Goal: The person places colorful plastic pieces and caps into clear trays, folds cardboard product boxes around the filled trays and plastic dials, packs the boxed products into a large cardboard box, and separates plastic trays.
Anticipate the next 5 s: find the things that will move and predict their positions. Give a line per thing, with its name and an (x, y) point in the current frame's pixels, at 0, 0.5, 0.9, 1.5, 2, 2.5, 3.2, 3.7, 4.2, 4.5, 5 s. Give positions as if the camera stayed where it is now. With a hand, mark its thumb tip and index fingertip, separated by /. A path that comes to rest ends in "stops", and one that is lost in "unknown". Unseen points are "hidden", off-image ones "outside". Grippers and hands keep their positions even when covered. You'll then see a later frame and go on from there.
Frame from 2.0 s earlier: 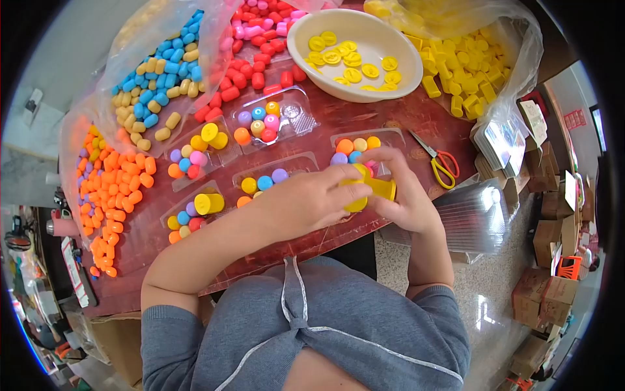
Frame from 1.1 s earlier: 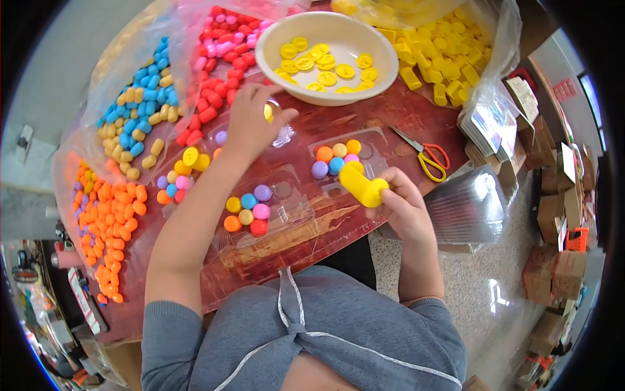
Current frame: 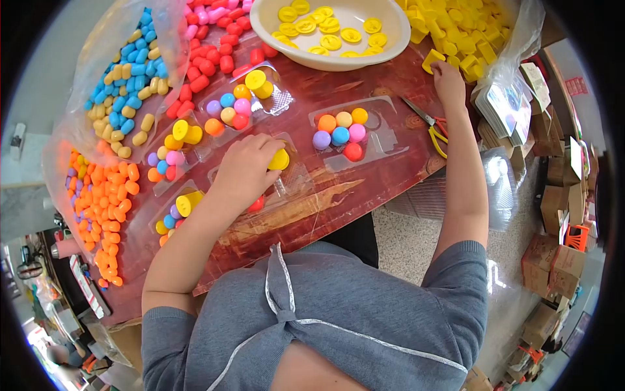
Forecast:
yellow plastic cylinder piece: (433, 62) (434, 57) (410, 108) (377, 113) stops
pink printed product box: hidden hidden hidden hidden (519, 101) (564, 154) (380, 283) (356, 257) (381, 315) (362, 301) (321, 298)
left hand: (274, 169)/(283, 144) (273, 173)/(278, 146) (238, 189)/(234, 166) (240, 219)/(236, 199) (249, 209)/(248, 195) (286, 220)/(287, 211) (370, 282)/(385, 262) (366, 271)/(371, 233) (334, 301)/(337, 286) (317, 280)/(317, 259) (258, 252)/(250, 226)
right hand: (435, 73)/(434, 65) (426, 70)/(429, 61) (435, 106)/(430, 93) (412, 118)/(417, 116) (490, 87)/(515, 100) (555, 155)/(565, 160) (412, 277)/(427, 260) (369, 247)/(391, 223) (412, 328)/(440, 284) (383, 310)/(398, 291) (341, 304)/(359, 293)

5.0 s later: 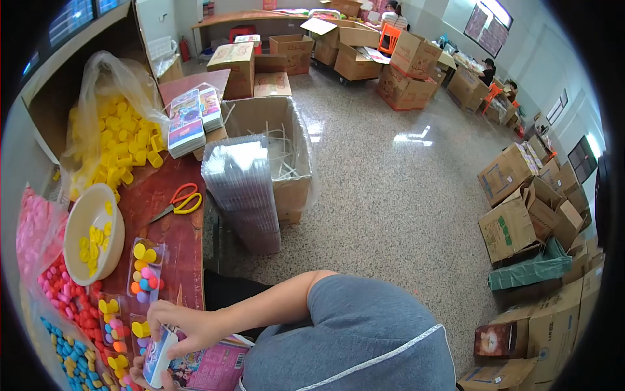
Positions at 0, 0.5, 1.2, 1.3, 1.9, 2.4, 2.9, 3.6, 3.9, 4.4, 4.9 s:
pink printed product box: (200, 364) (197, 368) (179, 375) (163, 380) (145, 366) (148, 362) (147, 362) (146, 361) (148, 351) outside outside
left hand: (157, 373)/(139, 365) (147, 381)/(138, 372) outside outside unknown
right hand: (175, 355)/(161, 342) (166, 360)/(149, 343) (184, 387)/(169, 375) (170, 376)/(153, 365) (142, 345)/(132, 332) (147, 344)/(138, 331) (148, 343)/(139, 330) (148, 342)/(139, 329) (144, 316)/(140, 306) (116, 353)/(111, 350) outside

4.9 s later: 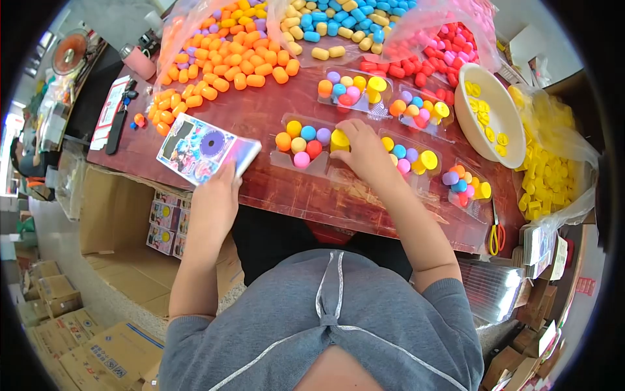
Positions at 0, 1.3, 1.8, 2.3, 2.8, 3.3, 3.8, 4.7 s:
pink printed product box: (205, 152) (285, 180) (288, 174) (293, 173) (291, 151) (289, 151) (287, 152) (282, 154)
handful of yellow plastic dials: hidden hidden hidden hidden (488, 113) (472, 96) (467, 100) (421, 72)
left hand: (227, 178)/(225, 166) (305, 235)/(323, 160) (284, 210)/(298, 165) (283, 209)/(295, 170) (279, 196)/(286, 153) unknown
right hand: (338, 154)/(338, 128) (341, 159)/(322, 156) (350, 155)/(330, 150) (344, 155)/(325, 153) (500, 116)/(506, 109) (465, 96)/(478, 88) (464, 107)/(465, 94) (434, 62)/(436, 55)

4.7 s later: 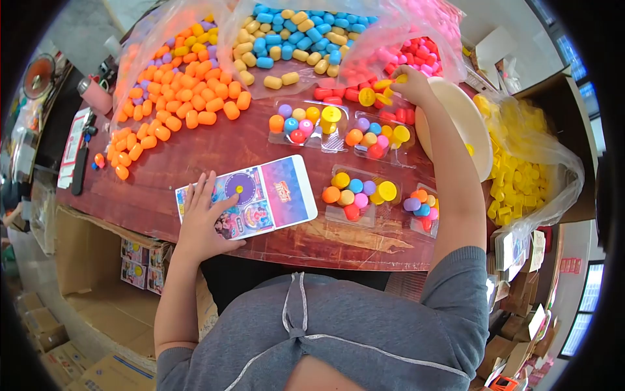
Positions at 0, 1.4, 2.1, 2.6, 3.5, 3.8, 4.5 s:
pink printed product box: (234, 202) (215, 214) (218, 211) (217, 215) (222, 214) (220, 217) (230, 209)
left hand: (236, 241)/(237, 200) (235, 206)/(220, 182) (232, 200)/(227, 188) (232, 198)/(223, 179) (218, 221)/(191, 192) (212, 229)/(198, 212) (219, 234)/(219, 230)
right hand: (393, 83)/(396, 75) (240, 190)/(238, 186) (248, 199)/(244, 188) (253, 187)/(249, 169) (259, 222)/(257, 167) (256, 220)/(257, 189) (255, 232)/(251, 189)

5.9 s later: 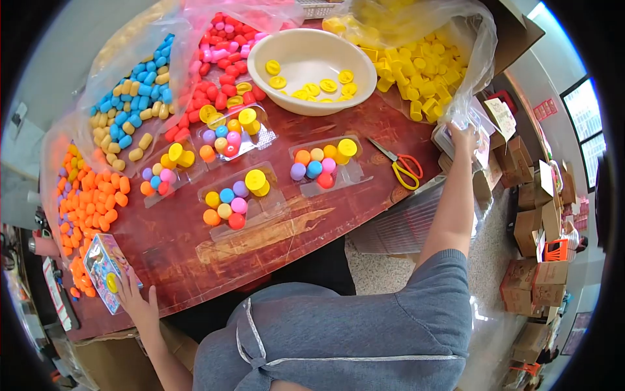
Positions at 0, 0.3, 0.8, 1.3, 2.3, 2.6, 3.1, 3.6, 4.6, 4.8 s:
yellow plastic cylinder piece: (257, 182) (257, 182) (257, 182) (257, 182) (257, 182) (257, 182) (257, 182) (259, 189) (263, 203) (266, 203)
clear tray of colorful balls: (236, 200) (236, 200) (236, 200) (236, 200) (236, 200) (236, 200) (236, 200) (237, 207) (238, 220) (239, 220)
pink printed product box: (461, 137) (481, 143) (151, 229) (155, 313) (163, 306) (164, 308) (164, 306) (158, 226) (134, 270) (140, 269)
left hand: (147, 290)/(132, 270) (139, 291)/(123, 274) (129, 280)/(125, 252) (151, 327)/(146, 316) (151, 304)/(117, 289) (140, 302)/(119, 283) (146, 299)/(129, 284) (133, 295)/(123, 280) (148, 263)/(148, 246) (152, 255)/(154, 239)
right hand: (448, 122)/(469, 126) (496, 153)/(501, 155) (300, 261)/(227, 228) (161, 297)/(147, 276) (164, 290)/(154, 266) (164, 285)/(156, 262) (162, 278)/(155, 265) (200, 181)/(205, 171) (262, 221)/(254, 197) (259, 219)/(258, 193)

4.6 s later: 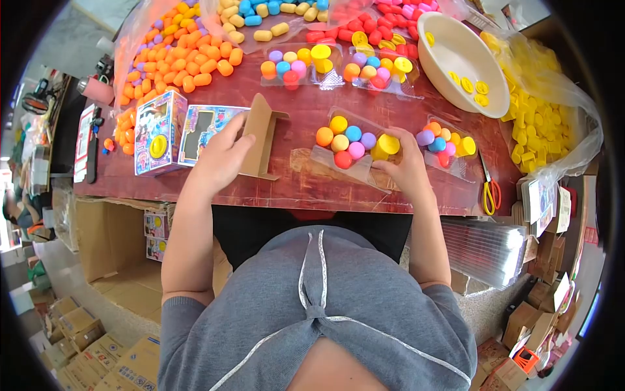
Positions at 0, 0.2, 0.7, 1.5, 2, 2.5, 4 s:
clear tray of colorful balls: (355, 147) (355, 148) (343, 151) hidden hidden hidden hidden
pink printed product box: (223, 137) (231, 139) (245, 141) (309, 156) (312, 151) (317, 139) (308, 144)
round yellow plastic dial: hidden hidden hidden hidden hidden (458, 83) (322, 127)
left hand: (250, 136)/(254, 120) (262, 130)/(264, 116) (281, 126)/(281, 111) (309, 190)/(324, 131) (311, 188)/(320, 146) (320, 175)/(323, 133) (321, 143)/(311, 116)
right hand: (380, 161)/(387, 135) (378, 157)/(391, 134) (365, 165)/(378, 139) (372, 139)/(351, 132) (375, 150)/(365, 136) (455, 73)/(459, 76) (330, 127)/(328, 124)

